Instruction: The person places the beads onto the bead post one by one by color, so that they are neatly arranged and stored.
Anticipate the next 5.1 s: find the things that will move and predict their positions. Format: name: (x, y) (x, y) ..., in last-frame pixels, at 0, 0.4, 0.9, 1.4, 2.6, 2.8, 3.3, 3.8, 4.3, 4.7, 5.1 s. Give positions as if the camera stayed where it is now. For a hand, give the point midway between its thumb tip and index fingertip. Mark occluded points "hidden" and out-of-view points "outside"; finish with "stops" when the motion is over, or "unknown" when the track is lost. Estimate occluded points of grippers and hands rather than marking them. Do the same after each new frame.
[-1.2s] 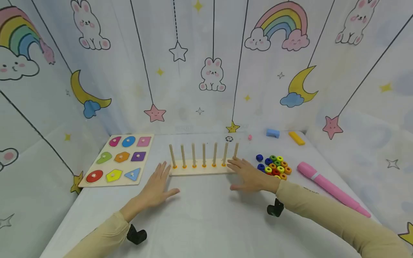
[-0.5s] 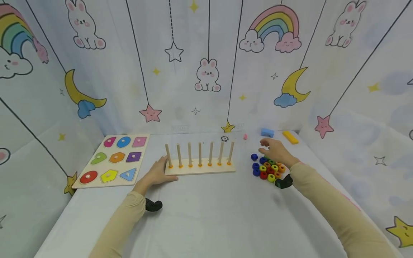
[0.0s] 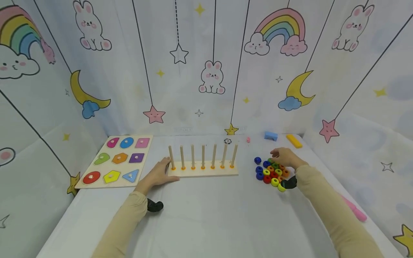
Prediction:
green bead: (271, 160) (267, 155) (262, 149) (257, 143) (170, 142) (169, 143) (170, 147) (173, 165) stops

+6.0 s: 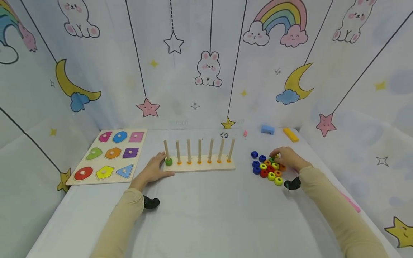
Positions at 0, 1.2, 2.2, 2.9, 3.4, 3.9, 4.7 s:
green bead: (272, 158) (261, 139) (173, 133) (164, 140) (168, 158) stops
right hand: (274, 159) (262, 139) (173, 131) (162, 139) (171, 134) (212, 122) (255, 141)

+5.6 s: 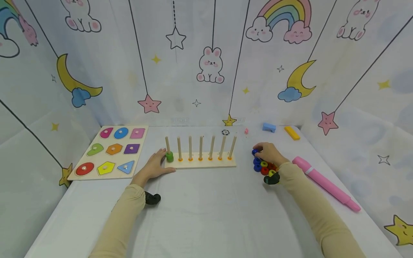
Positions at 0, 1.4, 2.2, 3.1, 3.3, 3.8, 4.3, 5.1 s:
blue bead: (255, 152) (192, 125) (178, 142) (180, 158) stops
right hand: (256, 152) (191, 126) (176, 137) (219, 118) (236, 120) (256, 139) (257, 158) (257, 160)

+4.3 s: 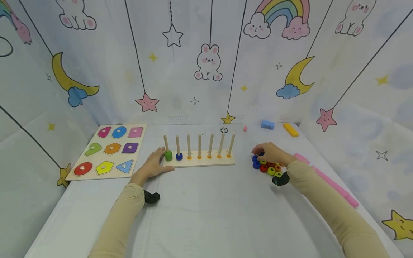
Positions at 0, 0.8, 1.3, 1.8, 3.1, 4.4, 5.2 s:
blue bead: (255, 159) (254, 158) (249, 135) (217, 118) (179, 152) stops
right hand: (256, 156) (256, 158) (249, 135) (217, 118) (178, 132) (260, 143) (261, 150)

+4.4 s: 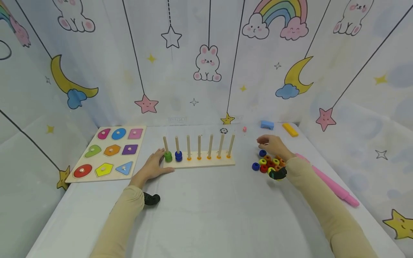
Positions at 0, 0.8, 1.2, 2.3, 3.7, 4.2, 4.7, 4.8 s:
blue bead: (263, 153) (262, 153) (248, 132) (175, 134) (178, 149) stops
right hand: (259, 144) (261, 150) (247, 130) (173, 133) (246, 138) (254, 161) (255, 166) (255, 165)

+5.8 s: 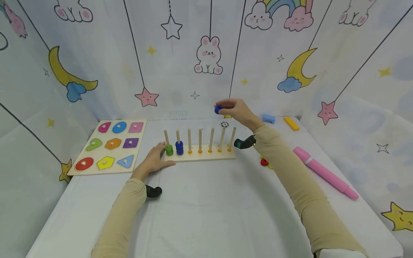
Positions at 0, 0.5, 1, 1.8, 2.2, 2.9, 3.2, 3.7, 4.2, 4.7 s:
blue bead: (218, 110) (182, 124) (177, 129) (179, 140) stops
yellow bead: (276, 144) (276, 144) (276, 144) (276, 144) (276, 144) (275, 143) (274, 143) (273, 142) (251, 119) (209, 116)
right hand: (218, 109) (182, 124) (176, 129) (210, 112) (251, 121) (273, 140) (275, 142) (274, 142) (252, 120) (209, 116)

